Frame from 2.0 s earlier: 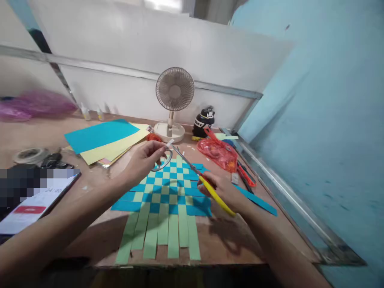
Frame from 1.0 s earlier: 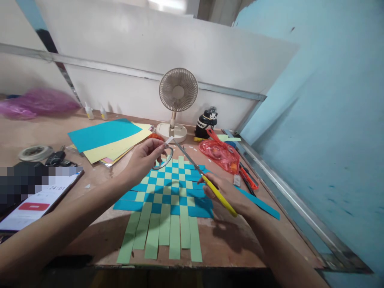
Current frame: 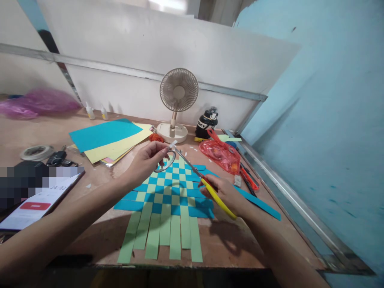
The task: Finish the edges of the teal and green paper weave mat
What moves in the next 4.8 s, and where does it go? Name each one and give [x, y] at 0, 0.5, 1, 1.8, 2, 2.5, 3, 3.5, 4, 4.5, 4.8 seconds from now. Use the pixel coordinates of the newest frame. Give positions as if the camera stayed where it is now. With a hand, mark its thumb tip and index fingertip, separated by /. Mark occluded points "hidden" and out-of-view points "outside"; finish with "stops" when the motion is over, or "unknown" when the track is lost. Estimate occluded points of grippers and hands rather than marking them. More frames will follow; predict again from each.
scissors with red and yellow handles: [202, 179] [202, 179] [202, 179] [202, 180] [202, 179] [202, 174] [196, 177] [195, 175] [193, 177] [190, 182] [191, 182]
thin roll of double-sided tape: [163, 160] [163, 160] [163, 160] [163, 160] [160, 159] [133, 150] [119, 148] [116, 148] [113, 149] stops
small piece of white tape: hidden hidden hidden hidden hidden [176, 144] [169, 150] [167, 153] [160, 160] [158, 168] [159, 165]
left hand: [172, 148]/[170, 151] [171, 148]/[170, 151] [170, 148]/[169, 151] [170, 148]/[169, 151] [169, 148]/[169, 151] [142, 140]/[141, 128] [125, 140]/[130, 131] [130, 145]/[131, 144] [151, 141]/[151, 153] [161, 165]/[156, 166] [164, 163]/[158, 165]
right hand: [196, 188]/[202, 189] [196, 188]/[202, 190] [196, 187]/[202, 190] [195, 188]/[203, 189] [195, 188]/[204, 188] [200, 178]/[208, 180] [194, 185]/[202, 174] [194, 185]/[204, 175] [194, 188]/[204, 177] [192, 194]/[200, 181] [193, 194]/[200, 180]

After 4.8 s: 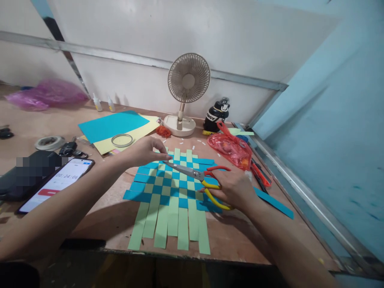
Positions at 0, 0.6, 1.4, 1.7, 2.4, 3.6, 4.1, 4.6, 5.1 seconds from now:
scissors with red and yellow handles: [200, 177] [239, 159] [240, 162] stops
small piece of white tape: [167, 158] [179, 144] [191, 163] [188, 159] [190, 153] [190, 156] [194, 161] [193, 162] [183, 174]
left hand: [173, 156]/[166, 158] [164, 126]/[177, 145] [166, 151]/[187, 164] [163, 152]/[187, 165] [174, 173]/[188, 154] unknown
right hand: [202, 188]/[210, 175] [238, 163]/[248, 164] [194, 153]/[185, 159] [186, 157]/[182, 165] [202, 153]/[199, 156] [193, 160]/[188, 160] [192, 162]/[192, 164] [192, 164]/[187, 173] [184, 173]/[180, 174]

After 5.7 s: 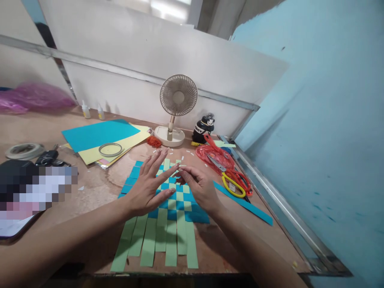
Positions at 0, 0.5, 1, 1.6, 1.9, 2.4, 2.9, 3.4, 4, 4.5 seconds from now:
light green paper strip: [181, 230] [181, 230] [181, 230] [181, 230] [181, 230] [181, 230] [181, 230] [181, 231] [181, 215] [184, 200]
left hand: [173, 189]/[179, 165] [174, 191]/[180, 166] [173, 187]/[180, 166] [151, 158]/[178, 164] [146, 154]/[171, 157] [159, 161]/[180, 165] [169, 211]/[176, 184] [168, 215]/[178, 190] [165, 223]/[180, 201] [162, 260]/[182, 226]
right hand: [181, 171]/[176, 169] [181, 171]/[176, 170] [182, 170]/[177, 169] [183, 170]/[178, 170] [188, 173]/[184, 173] [216, 196]/[213, 192] [191, 262]/[184, 233] [185, 251]/[182, 235] [185, 211]/[188, 218] [182, 195]/[186, 201]

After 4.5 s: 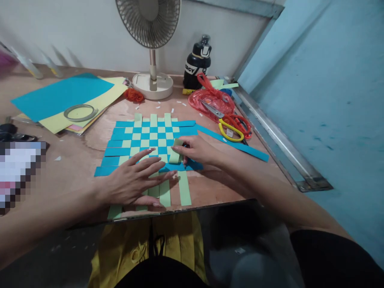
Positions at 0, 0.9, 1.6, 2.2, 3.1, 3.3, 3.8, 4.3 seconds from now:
light green paper strip: [176, 152] [174, 153] [173, 153] [173, 152] [171, 149] stops
left hand: [158, 204]/[174, 175] [160, 201]/[176, 166] [160, 203]/[175, 166] [160, 203]/[175, 167] [163, 197]/[175, 166] stops
right hand: [172, 147]/[178, 152] [171, 146]/[176, 152] [171, 144]/[177, 150] [169, 138]/[172, 144] [173, 160]/[167, 145] [173, 160]/[165, 145] stops

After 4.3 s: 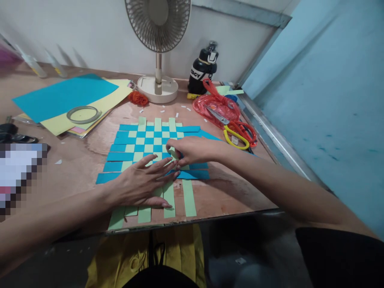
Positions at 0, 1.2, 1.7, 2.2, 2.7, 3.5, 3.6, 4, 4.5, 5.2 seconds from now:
light green paper strip: [173, 154] [174, 155] [175, 156] [177, 160] [179, 165] [182, 181] [181, 182] [183, 181] [181, 184] [182, 183]
left hand: [169, 205]/[179, 174] [169, 205]/[181, 179] [166, 206]/[176, 178] [167, 203]/[177, 176] [166, 199]/[175, 175] [166, 196]/[174, 176] [165, 195]/[174, 175] [165, 186]/[174, 175] [162, 182]/[171, 177] [112, 180]/[133, 166]
right hand: [179, 165]/[169, 153] [177, 167]/[170, 154] [178, 168]/[169, 154] [175, 163]/[170, 153] [189, 169]/[184, 167] [184, 179]/[177, 175] stops

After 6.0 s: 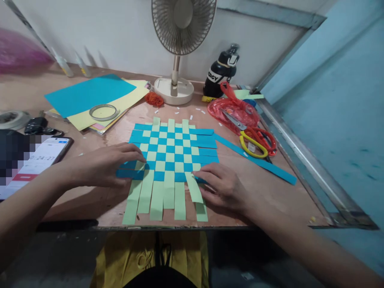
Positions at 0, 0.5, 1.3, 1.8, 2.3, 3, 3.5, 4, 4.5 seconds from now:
light green paper strip: [194, 187] [196, 170] [195, 165] [196, 163] [195, 163] [194, 168] [194, 170] [193, 185] [193, 188]
left hand: [125, 176]/[145, 164] [156, 184]/[163, 166] [155, 178]/[162, 168] [157, 179]/[163, 168] [157, 177]/[164, 169] [181, 183]/[182, 169] [180, 179]/[183, 169] [180, 180]/[184, 170] [182, 205]/[195, 175]
right hand: [199, 185]/[192, 176] [198, 175]/[194, 171] [198, 173]/[197, 174] [198, 170]/[198, 173] [199, 171]/[197, 172] [198, 174]/[193, 171] [198, 175]/[193, 173] [198, 179]/[191, 178] [199, 181]/[192, 182]

